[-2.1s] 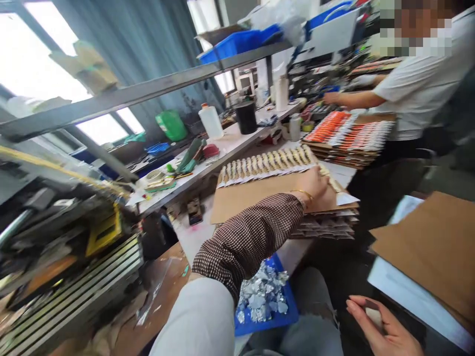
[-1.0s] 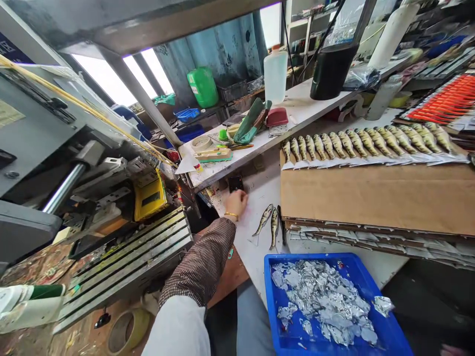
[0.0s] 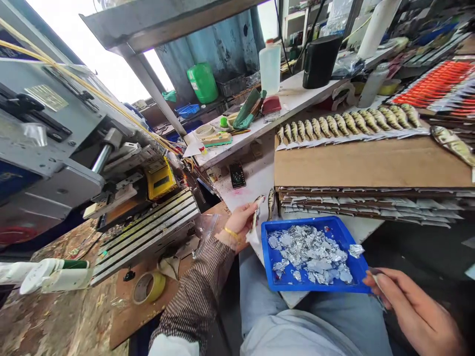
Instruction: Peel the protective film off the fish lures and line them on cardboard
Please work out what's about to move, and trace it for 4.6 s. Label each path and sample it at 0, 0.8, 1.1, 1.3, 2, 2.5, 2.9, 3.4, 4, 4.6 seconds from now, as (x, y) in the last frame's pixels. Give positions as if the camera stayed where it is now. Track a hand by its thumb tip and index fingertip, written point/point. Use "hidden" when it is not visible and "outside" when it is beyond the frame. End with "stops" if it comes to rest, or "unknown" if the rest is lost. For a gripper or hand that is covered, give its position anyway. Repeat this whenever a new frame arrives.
striped fish lure with white tail: (256, 211) (312, 271) (313, 274) (314, 273) (313, 275) (313, 271) (311, 264) (308, 264) (306, 268) (307, 268)
small pale-handled blade tool: hidden (347, 288) (347, 294) (347, 296) (346, 296) (338, 296) (332, 296) (334, 290) (328, 294) hidden
left hand: (264, 203)/(260, 213) (313, 270)/(307, 277) (316, 273)/(309, 279) (318, 274)/(309, 279) (317, 275)/(308, 280) (318, 272)/(310, 278) (318, 268)/(314, 268) (313, 271)/(310, 261) (313, 274)/(309, 270) (313, 272)/(309, 266)

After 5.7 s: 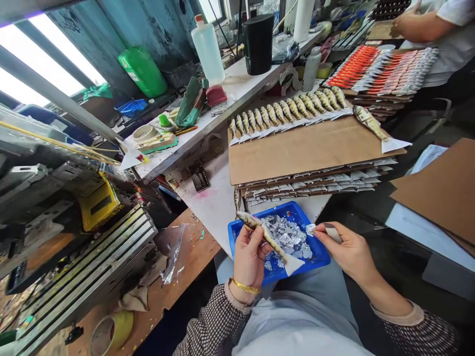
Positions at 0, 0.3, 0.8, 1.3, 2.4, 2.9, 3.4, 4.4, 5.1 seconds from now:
striped fish lure with white tail: (263, 232) (281, 188) (358, 120) (357, 127) stops
striped fish lure with white tail: hidden hidden hidden hidden (236, 195) (232, 207) (212, 235) (267, 271) (273, 275)
small pale-handled blade tool: (331, 233) (318, 233) (349, 237) (363, 245) hidden hidden (311, 265) (300, 278) (302, 285)
left hand: (264, 226)/(259, 225) (291, 182)/(284, 189) (361, 110)/(361, 110) (364, 114)/(347, 116) (236, 203)/(230, 198) (231, 210)/(231, 207) (214, 235)/(224, 228) (267, 275)/(282, 267) (273, 283)/(283, 278)
right hand: (316, 230)/(316, 231) (314, 226)/(306, 227) (341, 232)/(333, 231) (353, 241)/(342, 240) unknown

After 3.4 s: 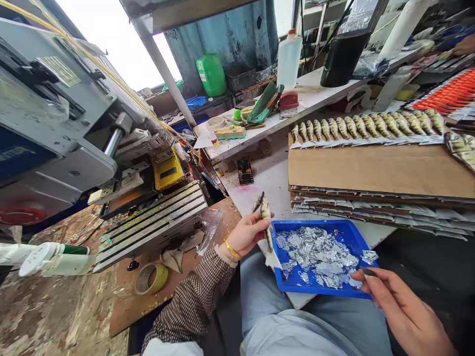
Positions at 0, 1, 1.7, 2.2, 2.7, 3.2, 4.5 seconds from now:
striped fish lure with white tail: (266, 220) (324, 269) (330, 275) (325, 268) (321, 268) (325, 275) (329, 261)
small pale-handled blade tool: (373, 285) (366, 291) (362, 300) (348, 301) (355, 298) (353, 298) (362, 287)
scrap of silver film: hidden (329, 283) (330, 291) (331, 284) (335, 283) (340, 289) (345, 276)
left hand: (273, 219)/(276, 218) (330, 272)/(340, 273) (336, 282)/(341, 284) (337, 276)/(334, 278) (334, 275)/(329, 269) (339, 284)/(329, 275) (340, 261)/(329, 258)
right hand: (367, 280)/(361, 275) (346, 282)/(336, 278) (340, 291)/(337, 302) (333, 296)/(342, 307) (331, 290)/(338, 300) (325, 292)/(355, 310) (351, 280)/(346, 286)

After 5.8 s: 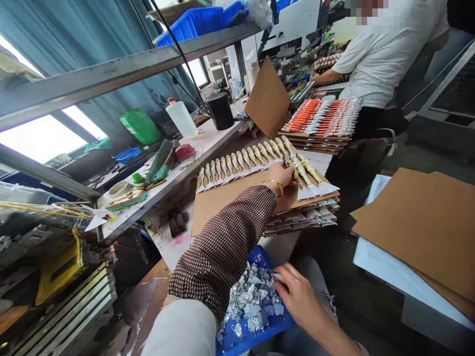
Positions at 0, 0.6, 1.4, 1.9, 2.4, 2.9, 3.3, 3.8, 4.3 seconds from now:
striped fish lure with white tail: hidden hidden (170, 266) outside outside outside outside stops
small pale-handled blade tool: (279, 279) (262, 301) (262, 314) (255, 353) outside outside outside outside outside
left hand: (294, 169)/(295, 169) (214, 209)/(214, 202) (189, 263)/(186, 265) (203, 343)/(219, 331) outside outside outside outside outside
right hand: (278, 279)/(271, 279) (264, 301)/(256, 304) (255, 317)/(256, 305) (242, 351)/(238, 342) outside outside outside outside outside

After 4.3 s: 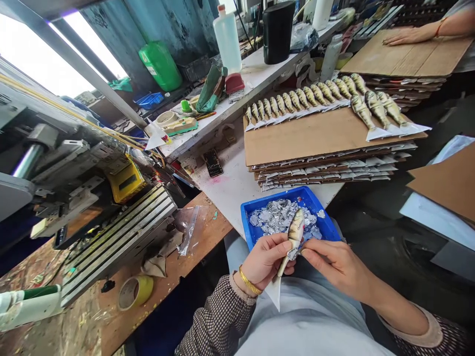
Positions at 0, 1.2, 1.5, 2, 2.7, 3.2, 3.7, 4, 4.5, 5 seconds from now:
striped fish lure with white tail: (294, 236) (285, 230) (286, 235) (285, 238) (286, 238) (283, 234) (271, 222) (272, 219) (330, 144) (357, 98)
small pale-handled blade tool: (321, 255) (311, 256) (311, 251) (310, 252) (313, 251) (315, 250) (326, 244) (333, 214) (340, 209) (421, 208)
scrap of silver film: (293, 253) (293, 244) (297, 244) (297, 248) (297, 250) (307, 233) (316, 218) (320, 211) (320, 209) hidden
left hand: (294, 245)/(298, 248) (292, 237)/(290, 231) (294, 241)/(289, 233) (294, 244)/(291, 239) (292, 244)/(289, 239) (287, 234)/(284, 231) (275, 220)/(271, 220) (273, 216)/(270, 216) (343, 136)/(331, 149) (371, 101)/(363, 102)
right hand: (304, 251)/(310, 265) (294, 253)/(310, 265) (291, 252)/(308, 260) (288, 254)/(314, 261) (288, 258)/(312, 265) (295, 250)/(304, 243) (314, 233)/(310, 237) (323, 211)/(320, 212) (332, 205)/(327, 206) (406, 201)/(397, 203)

